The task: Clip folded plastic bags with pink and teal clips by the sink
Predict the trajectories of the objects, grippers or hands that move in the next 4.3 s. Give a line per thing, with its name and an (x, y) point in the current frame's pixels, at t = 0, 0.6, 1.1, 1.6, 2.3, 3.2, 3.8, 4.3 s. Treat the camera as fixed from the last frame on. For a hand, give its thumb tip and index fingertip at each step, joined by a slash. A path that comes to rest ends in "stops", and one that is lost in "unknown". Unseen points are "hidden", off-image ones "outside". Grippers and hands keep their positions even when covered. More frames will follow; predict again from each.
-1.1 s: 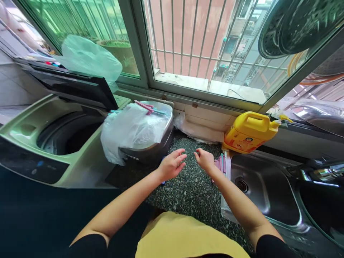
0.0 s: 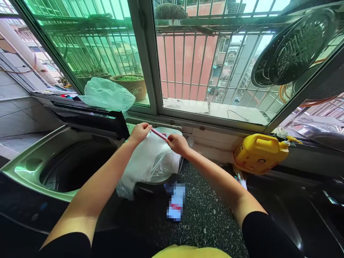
pink sealing clip: (159, 134) (218, 193) (243, 227) (243, 222) (244, 218) (250, 222) (251, 216) (279, 196)
clear folded plastic bag: (143, 158) (208, 216) (230, 248) (233, 230) (233, 223) (241, 226) (238, 219) (247, 202)
left hand: (152, 126)/(152, 131) (215, 187)/(209, 188) (244, 216)/(236, 226) (242, 209)/(237, 218) (252, 224)/(244, 222) (242, 217)/(237, 220) (251, 232)/(247, 225) (213, 200)/(214, 203)
right hand: (166, 141)/(167, 142) (227, 203)/(217, 197) (252, 236)/(244, 228) (254, 233)/(245, 220) (253, 228)/(246, 220) (267, 223)/(257, 221) (260, 228)/(260, 232) (272, 192)/(274, 198)

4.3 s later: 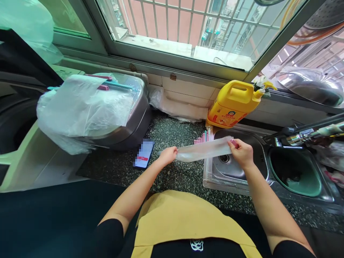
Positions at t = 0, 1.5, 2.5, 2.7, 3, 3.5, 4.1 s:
pink sealing clip: (234, 143) hidden (194, 152) (194, 160) (193, 166) (195, 174) (193, 175)
clear folded plastic bag: (203, 150) (185, 107) (182, 107) stops
left hand: (176, 151)/(178, 153) (180, 112)/(179, 109) (189, 146)/(185, 154) (189, 152)/(187, 160) (190, 162)/(190, 167) (195, 175)/(190, 174) (194, 177)/(185, 181)
right hand: (229, 140)/(229, 145) (195, 117)/(197, 116) (203, 155)/(201, 153) (199, 165)/(197, 161) (198, 170)/(194, 165) (197, 177)/(195, 173) (196, 177)/(194, 175)

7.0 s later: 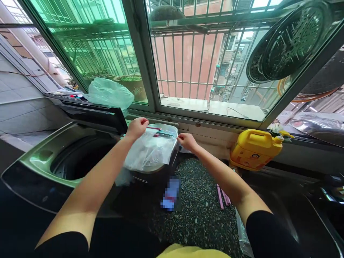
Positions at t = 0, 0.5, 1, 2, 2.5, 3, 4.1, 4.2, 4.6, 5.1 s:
pink sealing clip: (156, 135) (152, 128) (159, 133) (217, 220) (220, 226) (224, 242) (209, 213) stops
long clear plastic bag: (140, 150) (136, 149) (140, 153) (190, 226) (195, 230) (197, 240) (184, 248) stops
left hand: (148, 123)/(149, 124) (145, 125)/(144, 128) (150, 124)/(147, 127) (209, 205)/(204, 210) (213, 217)/(205, 221) (213, 231)/(205, 238) (198, 207)/(199, 213) (197, 200)/(196, 202) (179, 191)/(173, 186) (198, 199)/(198, 202)
right hand: (177, 138)/(177, 140) (158, 130)/(160, 131) (167, 139)/(166, 139) (254, 241)/(248, 225) unknown

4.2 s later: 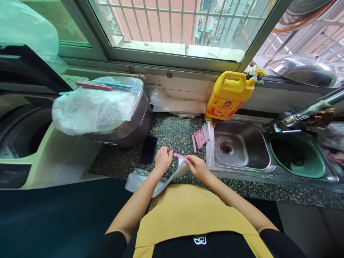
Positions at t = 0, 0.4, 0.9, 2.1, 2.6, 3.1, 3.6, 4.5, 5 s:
pink sealing clip: (181, 157) (181, 157) (182, 156) (185, 153) (188, 152) (192, 151) (189, 152) (223, 135) (214, 108)
long clear plastic bag: (159, 184) (159, 183) (159, 181) (160, 174) (160, 173) (164, 172) (166, 171) (191, 153) (182, 102)
left hand: (171, 151)/(170, 152) (155, 147)/(149, 144) (171, 149)/(172, 152) (180, 148)/(180, 155) (187, 152)/(186, 153) (185, 150)/(183, 152) (186, 150)/(183, 155) (179, 162)/(179, 163) (164, 95)/(162, 95)
right hand: (186, 161)/(184, 159) (187, 161)/(184, 159) (188, 160)/(185, 158) (190, 157)/(187, 154) (192, 155)/(189, 152) (199, 156)/(197, 152) (201, 156)/(196, 161) (215, 137)/(220, 141) (215, 111)/(217, 111)

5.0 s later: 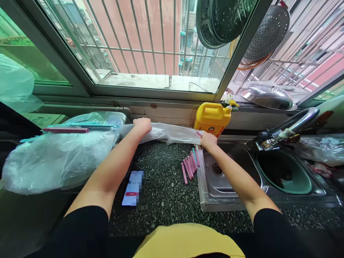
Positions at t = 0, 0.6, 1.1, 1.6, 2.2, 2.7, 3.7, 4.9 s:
pink sealing clip: (200, 135) (192, 131) (187, 128) (184, 168) (181, 196) (178, 203) (181, 184) (181, 180)
left hand: (149, 127)/(148, 126) (164, 132)/(165, 130) (163, 135)/(164, 130) (179, 162)/(180, 169) (177, 194)/(178, 197) (179, 202)/(181, 203) (179, 180)/(179, 184) (169, 169)/(170, 170)
right hand: (201, 138)/(203, 136) (183, 128)/(187, 129) (188, 130)/(190, 130) (195, 174)/(193, 174) (187, 200)/(184, 197) (182, 205)/(179, 202) (181, 188)/(183, 188) (174, 166)/(178, 165)

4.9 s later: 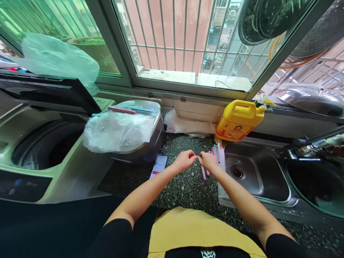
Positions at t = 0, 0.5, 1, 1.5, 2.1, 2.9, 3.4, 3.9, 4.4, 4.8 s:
pink sealing clip: (122, 110) (122, 111) (125, 113) (139, 126) (197, 178) (199, 184) (201, 182) (200, 179) (198, 177) (199, 179)
small clear plastic bag: (118, 129) (120, 129) (122, 131) (134, 139) (196, 184) (197, 193) (199, 191) (198, 189) (193, 191) (195, 192)
left hand: (195, 156)/(195, 158) (107, 107)/(108, 108) (113, 110)/(113, 111) (126, 129)/(128, 127) (193, 179)/(189, 186) (197, 177)/(191, 185) (199, 175)/(193, 183) (197, 179)/(199, 182) (185, 165)/(186, 167) (195, 170)/(196, 176)
right hand: (197, 156)/(200, 156) (152, 120)/(153, 121) (132, 115)/(136, 115) (153, 128)/(151, 128) (205, 185)/(201, 181) (206, 191)/(203, 189) (209, 190)/(205, 188) (206, 186)/(201, 183) stops

